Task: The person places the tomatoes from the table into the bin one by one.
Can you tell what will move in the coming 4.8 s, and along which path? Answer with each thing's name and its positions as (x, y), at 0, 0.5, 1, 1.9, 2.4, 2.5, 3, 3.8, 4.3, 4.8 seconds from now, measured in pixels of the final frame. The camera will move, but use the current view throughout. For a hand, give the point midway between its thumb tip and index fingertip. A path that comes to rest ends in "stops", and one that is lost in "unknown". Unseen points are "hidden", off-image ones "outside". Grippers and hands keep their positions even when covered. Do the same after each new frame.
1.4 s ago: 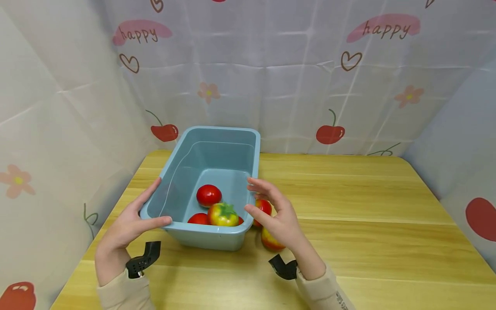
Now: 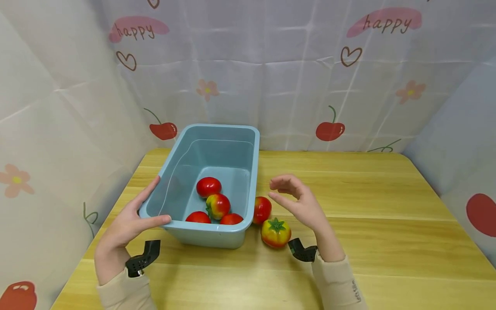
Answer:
yellow-topped tomato: (275, 232) (275, 232) (275, 232) (275, 233) (276, 229) (276, 227) (279, 211) (280, 193) (271, 190) (255, 192)
right hand: (273, 189) (272, 204) (274, 214) (275, 231) (275, 227) (275, 226) (279, 210) (282, 191) (277, 187) (263, 189)

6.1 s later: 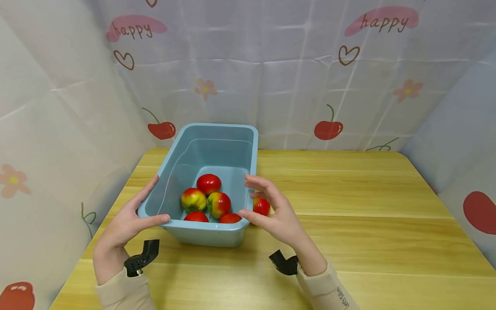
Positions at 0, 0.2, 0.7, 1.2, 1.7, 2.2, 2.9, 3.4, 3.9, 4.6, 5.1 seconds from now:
red and yellow tomato: (261, 208) (261, 208) (261, 208) (261, 208) (261, 208) (261, 208) (261, 208) (262, 204) (271, 191) (276, 179) (259, 185)
right hand: (246, 196) (248, 195) (257, 188) (267, 180) (266, 182) (261, 193) (259, 204) (261, 200) (271, 188) (278, 178) (263, 183)

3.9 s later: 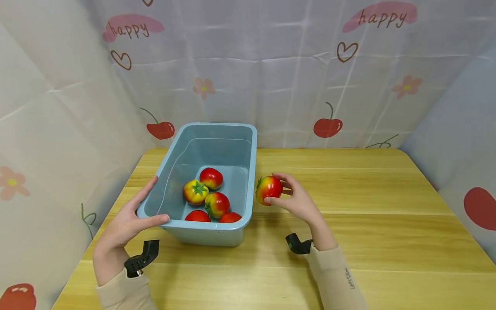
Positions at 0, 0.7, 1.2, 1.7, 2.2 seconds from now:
red and yellow tomato: (269, 189) (272, 178) (254, 184) (242, 188) hidden
right hand: (271, 186) (277, 176) (262, 182) (250, 187) unknown

